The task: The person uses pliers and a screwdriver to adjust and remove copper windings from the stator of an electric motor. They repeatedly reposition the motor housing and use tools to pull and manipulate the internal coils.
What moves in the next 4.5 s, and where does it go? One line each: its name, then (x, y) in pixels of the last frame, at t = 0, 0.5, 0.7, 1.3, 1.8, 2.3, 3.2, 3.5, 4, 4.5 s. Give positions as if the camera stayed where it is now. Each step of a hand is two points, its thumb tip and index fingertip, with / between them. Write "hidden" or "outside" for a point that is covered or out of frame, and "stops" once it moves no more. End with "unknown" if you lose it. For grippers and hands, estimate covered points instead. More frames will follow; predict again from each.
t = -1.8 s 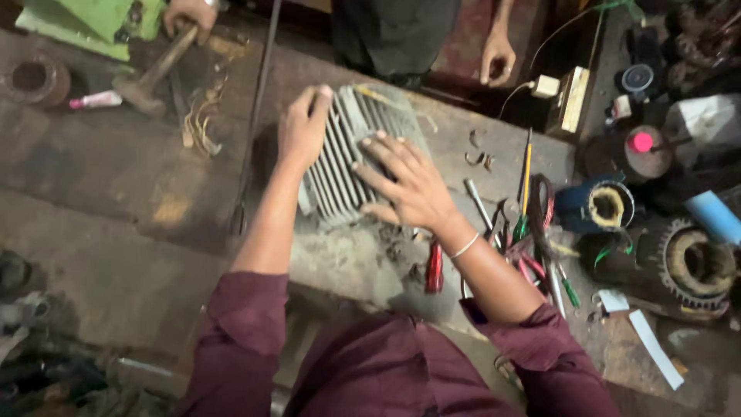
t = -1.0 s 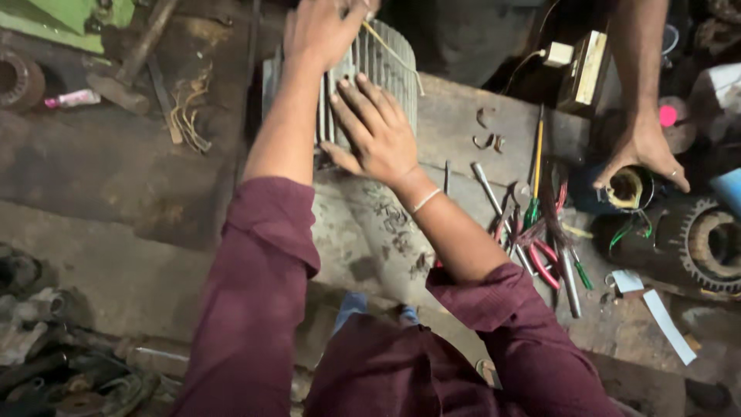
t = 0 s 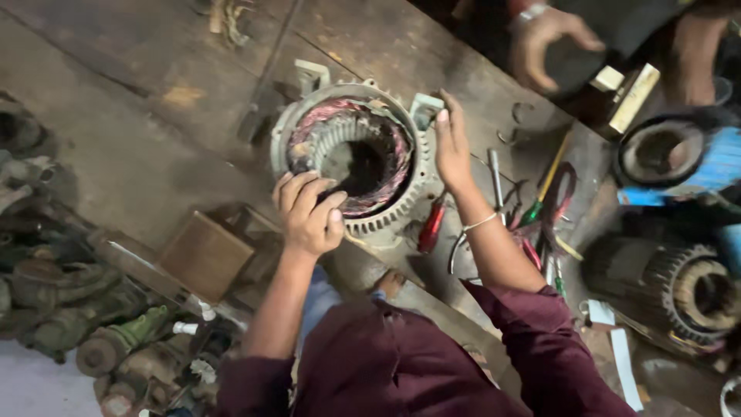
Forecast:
grey finned motor stator with copper windings: (357, 160) (351, 166) (357, 177) (334, 172) (344, 164) (347, 164) (349, 153) stops
red-handled screwdriver: (434, 218) (434, 218) (434, 218) (436, 223) (494, 250) (454, 262) (428, 230) (431, 234) (435, 233) (443, 250)
left hand: (340, 203)/(344, 191) (315, 208)/(330, 195) (300, 198)/(322, 189) (334, 184)/(339, 176) (401, 194)/(385, 181) (306, 78)/(276, 62) (344, 119)/(337, 95) stops
right hand: (441, 112)/(440, 95) (448, 161)/(448, 151) (451, 215)/(457, 197) (420, 253)/(442, 231) (498, 298)/(515, 267) (476, 310)/(479, 277) (466, 273)/(446, 236) (467, 275)/(452, 245) (473, 287)/(466, 252) (486, 308)/(481, 272)

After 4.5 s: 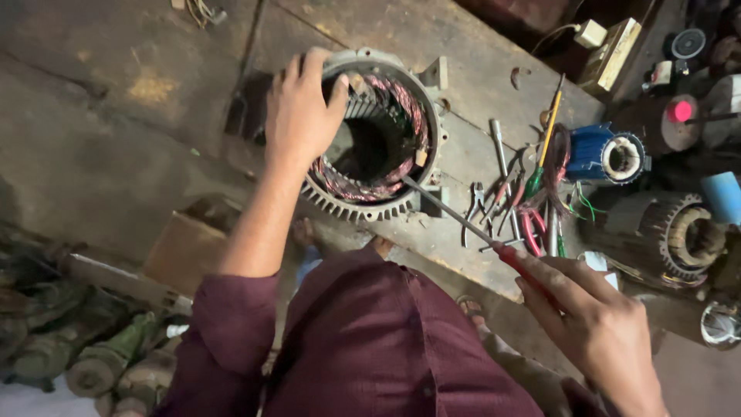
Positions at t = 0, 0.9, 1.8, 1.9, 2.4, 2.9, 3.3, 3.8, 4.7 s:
grey finned motor stator with copper windings: (361, 133) (360, 137) (361, 135) (362, 134) (363, 133) (366, 126) (369, 128) (391, 131) (374, 127)
red-handled screwdriver: (484, 237) hidden (492, 190) (477, 191) (458, 190) (469, 186) stops
large cutting pliers with worn red handles: (507, 188) (507, 188) (507, 188) (507, 188) (507, 188) (507, 188) (507, 188) (529, 197) (438, 166)
left hand: (344, 82)/(328, 60) (345, 92)/(328, 61) (381, 159)/(378, 151) (383, 159)/(381, 149) (406, 172)/(405, 169) (401, 170)/(384, 141) (396, 158)/(384, 146) (396, 154)/(396, 142) (389, 155)/(385, 159)
right hand: (528, 287)/(522, 253) (354, 111)/(381, 103) (508, 220)/(521, 208) (487, 223)/(501, 210) (459, 222)/(470, 199) (453, 221)/(466, 201) (465, 210)/(484, 195) (531, 184)/(536, 179) (465, 144)/(468, 135)

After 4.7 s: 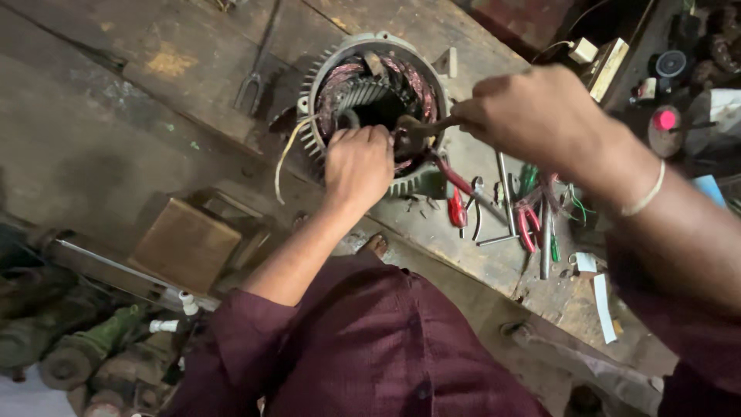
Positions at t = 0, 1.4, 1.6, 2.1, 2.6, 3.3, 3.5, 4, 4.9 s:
large cutting pliers with worn red handles: (438, 145) (433, 148) (429, 140) (427, 143) (424, 148) (423, 156) (426, 152) (422, 151) (427, 147)
left hand: (387, 141)/(383, 146) (488, 225)/(473, 213) (484, 190)/(469, 151) (492, 200)/(496, 149) (494, 206)/(507, 156) (480, 202)/(489, 179) (484, 204)/(495, 179) (484, 204)/(491, 188) (482, 194)/(490, 183)
right hand: (464, 126)/(465, 120) (471, 164)/(490, 155) (478, 173)/(508, 191) (484, 198)/(493, 201) (474, 199)/(483, 222) (445, 228)/(466, 256) (447, 223)/(452, 247) (440, 221)/(462, 247) (441, 225)/(451, 248)

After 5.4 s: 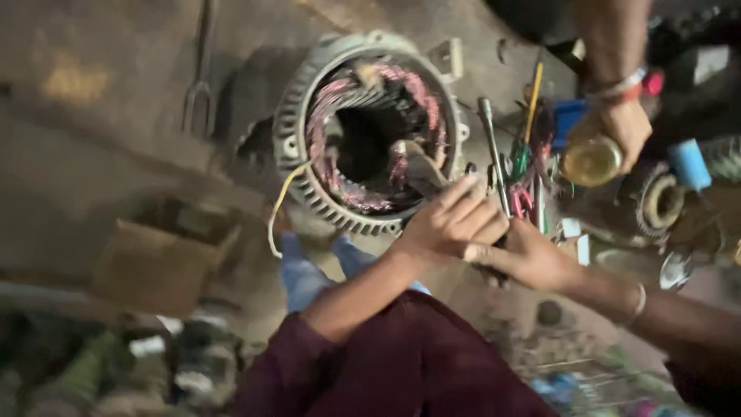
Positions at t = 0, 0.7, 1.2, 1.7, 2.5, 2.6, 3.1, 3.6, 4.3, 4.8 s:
grey finned motor stator with copper windings: (368, 132) (346, 136) (349, 151) (339, 151) (338, 141) (343, 141) (340, 145) (355, 146) stops
red-handled screwdriver: hidden (495, 243) (495, 243) (495, 243) (495, 243) (495, 243) (425, 179) (543, 282) (495, 242) (503, 268)
large cutting pliers with worn red handles: (431, 176) (458, 225) (498, 235) (467, 194) (491, 213) stops
left hand: (491, 235)/(505, 215) (395, 177)/(359, 166) (376, 179)/(356, 173) (376, 187)/(345, 155) (357, 169)/(327, 133) (369, 172)/(332, 147) (362, 168)/(337, 138) (363, 213)/(363, 186) (355, 204)/(362, 186) (356, 204)/(362, 190)
right hand: (465, 264)/(477, 273) (473, 222)/(497, 221) (517, 248)/(539, 241) (470, 202)/(491, 200) (372, 146)/(389, 81) (401, 157)/(426, 101) (419, 197)/(429, 182) (555, 298)/(540, 255) (522, 258)/(507, 243) (496, 287)/(494, 256)

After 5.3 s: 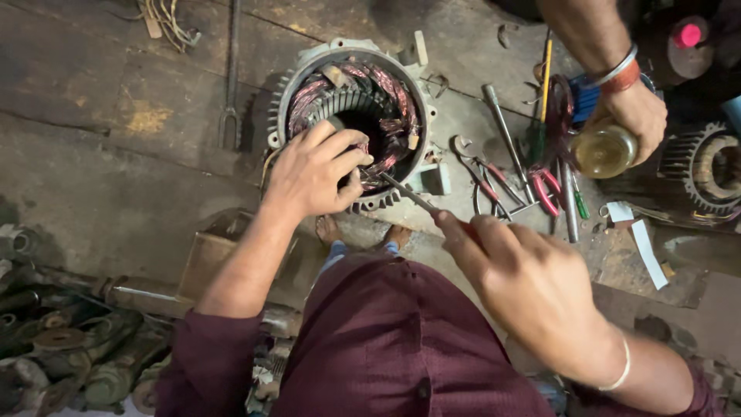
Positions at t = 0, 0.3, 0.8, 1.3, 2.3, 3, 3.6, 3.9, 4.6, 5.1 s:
grey finned motor stator with copper windings: (350, 124) (350, 123) (351, 119) (352, 119) (356, 122) (355, 124) (357, 112) (361, 113) (367, 118) (368, 103)
red-handled screwdriver: (426, 206) (365, 178) (458, 147) (516, 175) (467, 172) (469, 173) (481, 177) stops
large cutting pliers with worn red handles: (482, 171) (482, 171) (482, 171) (482, 171) (482, 171) (482, 171) (513, 165) (529, 176) (673, 355) (400, 212)
left hand: (355, 171)/(363, 160) (355, 174)/(365, 158) (346, 172)/(361, 148) (354, 170)/(362, 156) (390, 203)/(387, 183) (365, 162)/(371, 155) (371, 167)/(373, 164) (390, 153)/(391, 149) (380, 140)/(368, 127) (370, 156)/(366, 119)
right hand: (473, 252)/(438, 213) (409, 192)/(417, 194) (477, 145)/(507, 116) (556, 189)/(556, 197) (483, 197)/(487, 185) (490, 198)/(494, 193) (501, 191)/(505, 186) (495, 189)/(508, 177) (556, 247)/(562, 225) (464, 137)/(471, 122)

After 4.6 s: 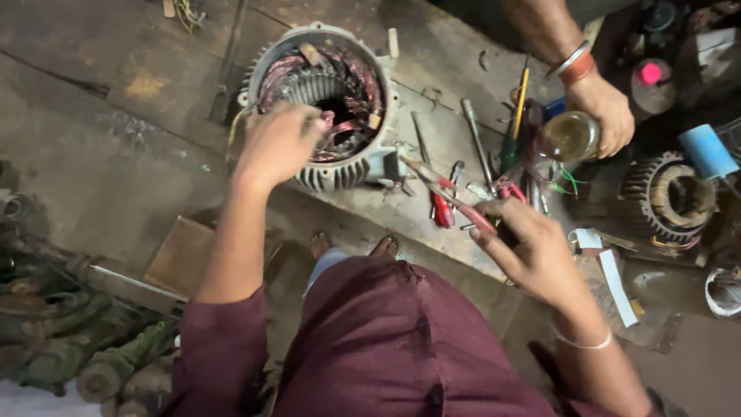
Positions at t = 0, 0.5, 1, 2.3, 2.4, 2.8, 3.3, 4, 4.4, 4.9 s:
grey finned motor stator with copper windings: (320, 107) (325, 98) (308, 91) (312, 100) stops
large cutting pliers with worn red handles: (452, 197) (356, 129) (325, 118) (356, 125) (351, 121) (347, 120) (337, 110) (330, 106) (336, 116) (335, 117)
left hand: (324, 122)/(317, 111) (321, 144)/(320, 109) (321, 131)/(312, 103) (417, 207)/(411, 197) (407, 188)/(406, 168) (435, 193)/(447, 135) (431, 182)/(438, 138) (406, 174)/(408, 132) (418, 180)/(419, 148) (424, 188)/(428, 156)
right hand: (476, 230)/(482, 209) (391, 116)/(402, 106) (366, 111)/(375, 100) (421, 151)/(437, 163) (417, 156)/(424, 169) (407, 164)/(420, 188) (400, 169)/(399, 203) (400, 184)/(405, 221) (409, 191)/(407, 219) (391, 191)/(390, 215)

